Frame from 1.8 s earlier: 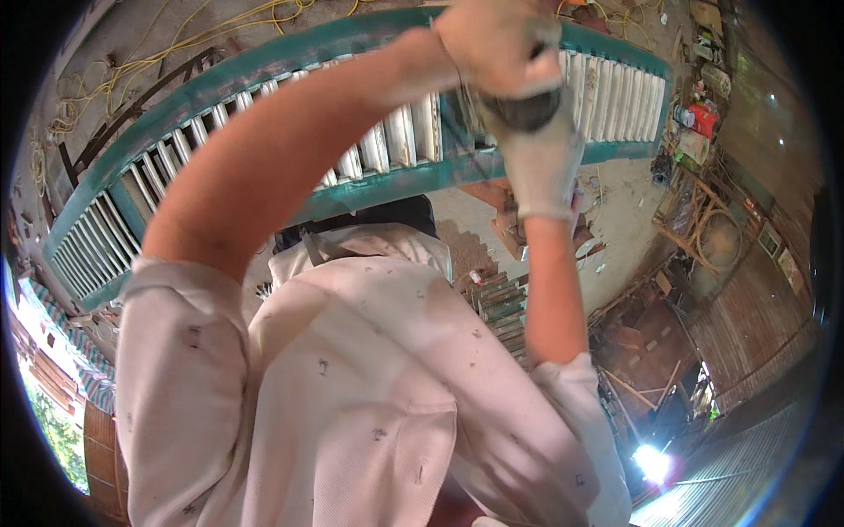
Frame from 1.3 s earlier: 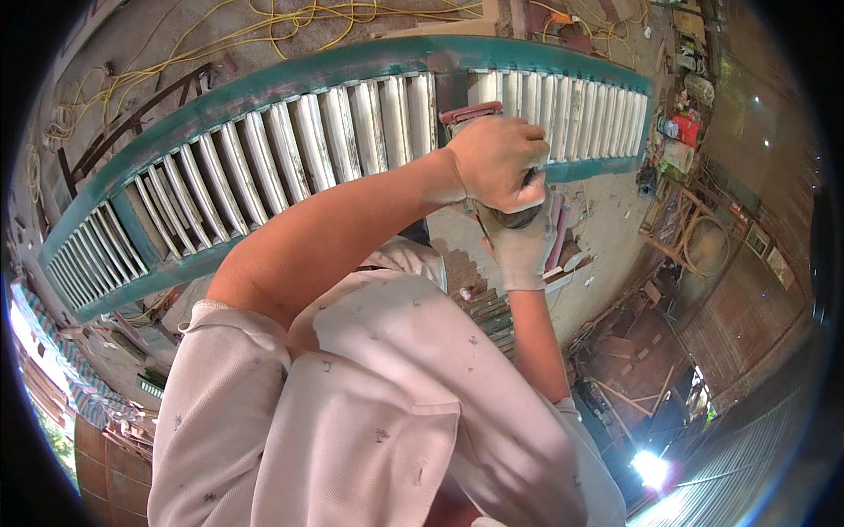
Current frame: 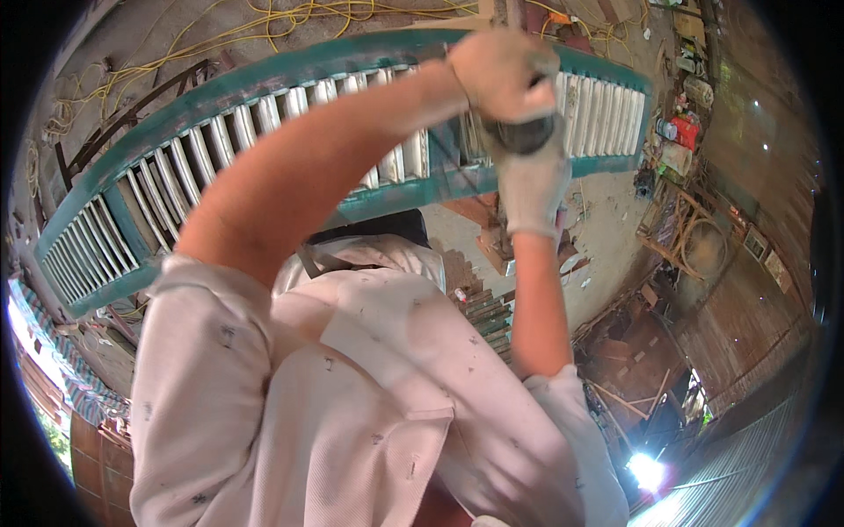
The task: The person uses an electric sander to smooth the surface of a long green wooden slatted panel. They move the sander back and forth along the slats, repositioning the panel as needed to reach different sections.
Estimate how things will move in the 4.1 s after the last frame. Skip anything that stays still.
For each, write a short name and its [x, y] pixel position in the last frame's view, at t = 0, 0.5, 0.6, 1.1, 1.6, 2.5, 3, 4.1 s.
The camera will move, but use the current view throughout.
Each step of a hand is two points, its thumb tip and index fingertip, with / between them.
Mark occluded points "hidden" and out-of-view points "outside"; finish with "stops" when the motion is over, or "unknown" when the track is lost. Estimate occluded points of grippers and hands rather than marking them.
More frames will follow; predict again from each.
dark grey electric sander: [509, 128] [497, 161] [508, 126] [506, 124] [508, 77] [484, 113] [451, 21] [256, 64]
left hand: [548, 95]/[537, 79] [536, 135]/[525, 119] [545, 94]/[537, 78] [543, 89]/[531, 76] [539, 33]/[524, 28] [527, 69]/[512, 61] outside [206, 46]/[215, 33]
right hand: [483, 132]/[539, 104] [474, 159]/[531, 133] [483, 130]/[540, 108] [479, 133]/[530, 107] [477, 91]/[532, 62] [452, 123]/[509, 100] [464, 49]/outside [257, 70]/[237, 35]

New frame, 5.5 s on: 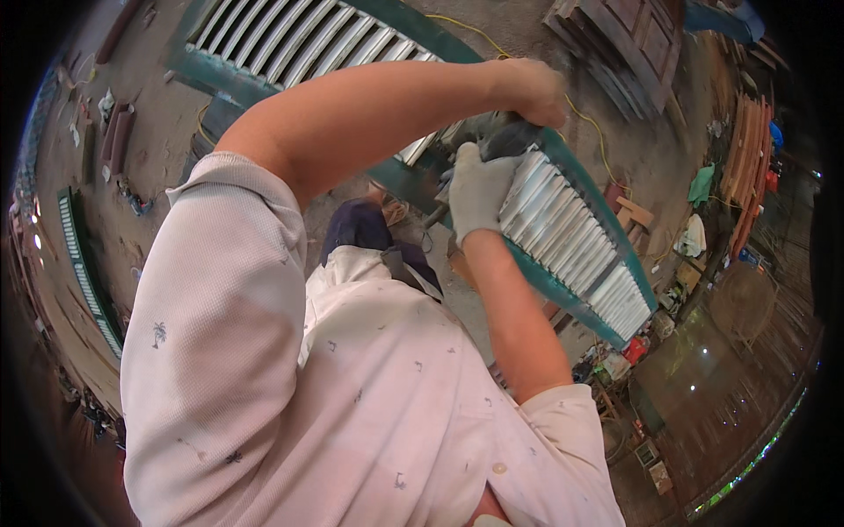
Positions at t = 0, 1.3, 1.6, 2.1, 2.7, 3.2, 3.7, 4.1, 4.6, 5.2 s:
dark grey electric sander: [498, 142] [484, 169] [467, 194] [493, 156] [487, 180] [525, 102] [496, 184] [519, 159] [510, 159] [523, 120]
left hand: [551, 122]/[533, 107] [544, 138]/[528, 135] [524, 162]/[511, 162] [552, 117]/[533, 118] [536, 132]/[527, 132] [566, 60]/[557, 61] [548, 142]/[537, 143] [572, 122]/[560, 120] [570, 119]/[554, 118] [565, 86]/[555, 83]
right hand: [463, 149]/[493, 147] [446, 173]/[463, 169] [422, 201]/[439, 200] [462, 166]/[474, 168] [460, 198]/[473, 198] [508, 128]/[524, 131] [469, 196]/[489, 197] [493, 170]/[501, 178] [490, 168]/[501, 170] [500, 145]/[520, 146]

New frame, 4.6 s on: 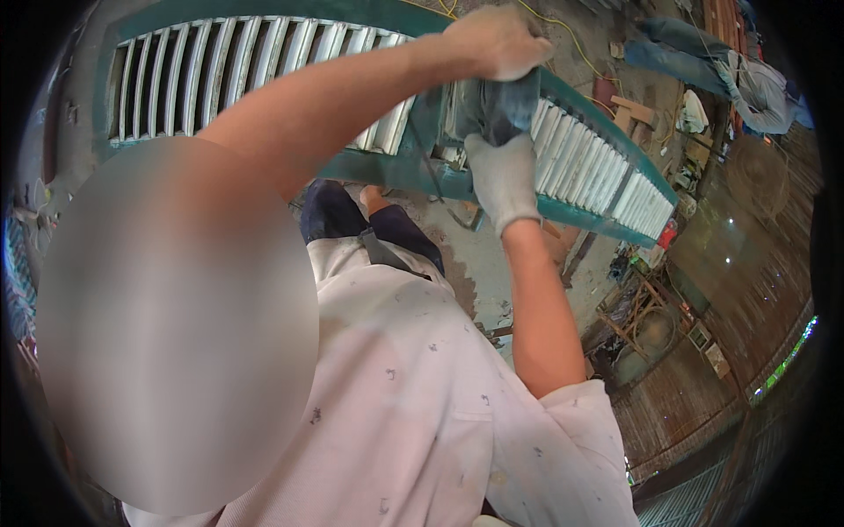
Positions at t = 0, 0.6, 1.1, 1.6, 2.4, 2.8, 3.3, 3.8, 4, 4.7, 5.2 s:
dark grey electric sander: [494, 105] [494, 57] [484, 126] [483, 56] [473, 0] [575, 81] [591, 94] [478, 22] outside outside outside
left hand: [548, 43]/[528, 43] [529, 5]/[515, 3] [508, 64]/[510, 60] [516, 4]/[511, 5] outside [431, 154]/[438, 96] [413, 219]/[425, 169] [251, 160]/[223, 151] [163, 144]/[136, 163] [151, 133]/[137, 166] [139, 127]/[127, 173]
right hand: [477, 124]/[489, 119] [479, 95]/[500, 85] [468, 147]/[487, 139] [461, 101]/[479, 100] [479, 28]/[497, 24] [572, 125]/[577, 117] [591, 137]/[609, 112] [531, 55]/[524, 9] [443, 9]/outside [222, 4]/outside outside

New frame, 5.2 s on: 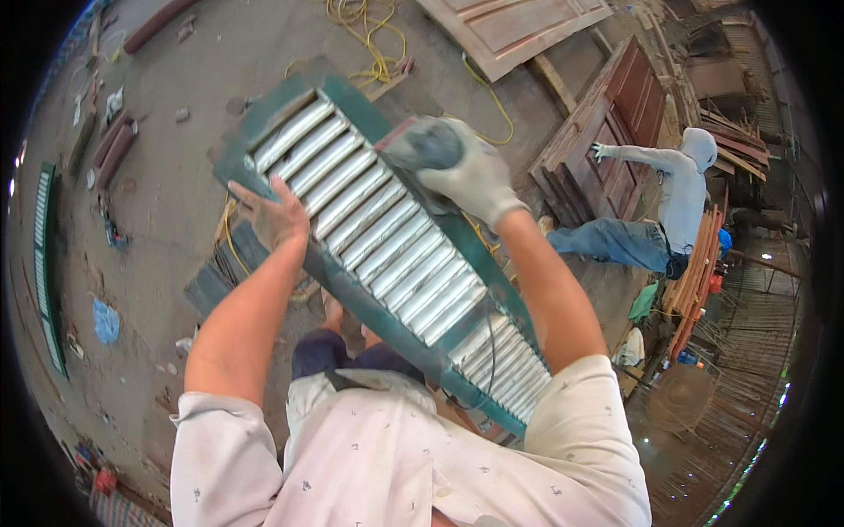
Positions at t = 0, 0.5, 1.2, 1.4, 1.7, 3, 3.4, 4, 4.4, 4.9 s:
dark grey electric sander: [425, 152] [469, 214] [494, 252] [498, 256] [497, 254] [512, 270] [449, 194] [529, 267] [506, 291] [519, 332]
left hand: [275, 175]/[228, 188] [277, 184]/[231, 199] [272, 179]/[222, 194] [273, 179]/[223, 192] [268, 176]/[219, 189] [272, 177]/[224, 190] [275, 179]/[225, 192] [272, 176]/[228, 185] [495, 361]/[490, 324] [460, 365]/[469, 339]
right hand: [425, 174]/[440, 125] [476, 238]/[488, 198] [503, 277]/[518, 236] [502, 278]/[518, 238] [502, 275]/[520, 235] [514, 290]/[531, 255] [453, 207]/[472, 161] [538, 261]/[552, 245] [547, 284]/[547, 269] [523, 355]/[564, 321]

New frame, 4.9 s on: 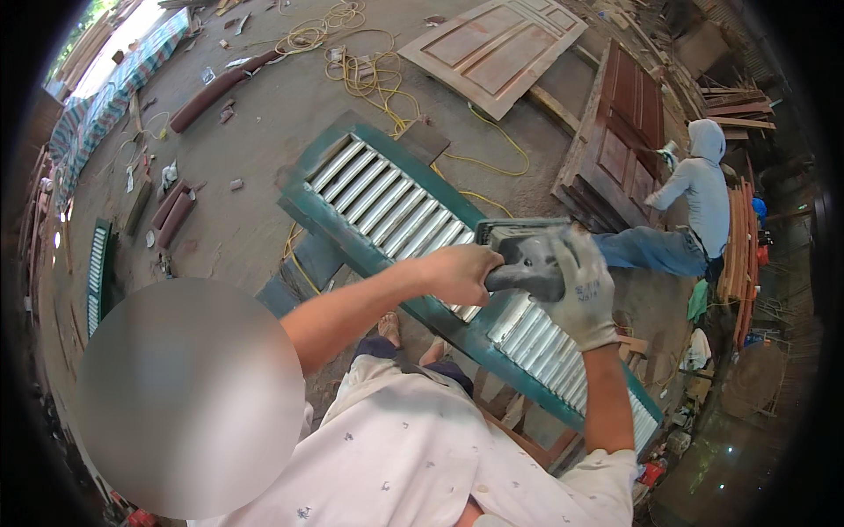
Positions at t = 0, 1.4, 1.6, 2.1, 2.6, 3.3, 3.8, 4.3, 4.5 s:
dark grey electric sander: [525, 261] [400, 142] [372, 120] [424, 155] [360, 111] [374, 122] [387, 130] [417, 151] [445, 171]
left hand: [480, 298]/[487, 281] [300, 189]/[272, 198] [298, 191]/[271, 200] [294, 186]/[269, 194] stops
right hand: [538, 288]/[555, 235] [407, 147]/[420, 121] [368, 123]/[380, 96] [429, 169]/[446, 145] [352, 111]/[365, 88] [368, 119]/[385, 96] [383, 132]/[400, 106] [419, 158]/[437, 131] [450, 185]/[467, 157]

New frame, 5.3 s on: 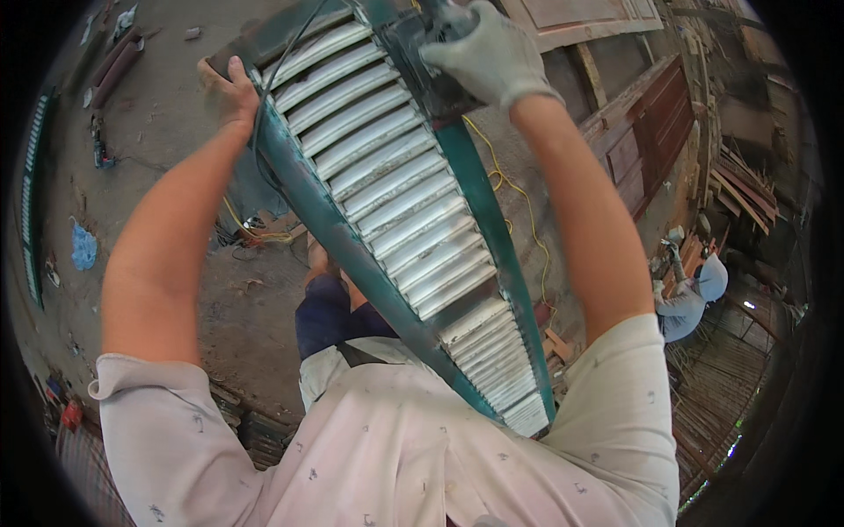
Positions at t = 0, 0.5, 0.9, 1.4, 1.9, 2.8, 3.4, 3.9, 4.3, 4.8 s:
dark grey electric sander: [435, 53] [493, 158] [468, 105] [501, 172] [520, 226] [529, 250] [533, 269] [505, 188] [447, 58] [404, 17]
left hand: [235, 57]/[205, 59] [239, 54]/[205, 58] [236, 49]/[202, 55] [234, 50]/[204, 54] [230, 48]/[201, 54] [227, 41]/[197, 47] [220, 42]/[191, 49] [235, 48]/[205, 54] [237, 58]/[204, 62] [236, 63]/[205, 64]
right hand: [436, 49]/[473, 23] [492, 188]/[527, 164] [467, 131]/[509, 98] [499, 201]/[532, 169] [522, 259]/[551, 223] [526, 278]/[551, 248] [533, 303]/[557, 273] [509, 222]/[541, 182] [455, 60]/[485, 26] outside

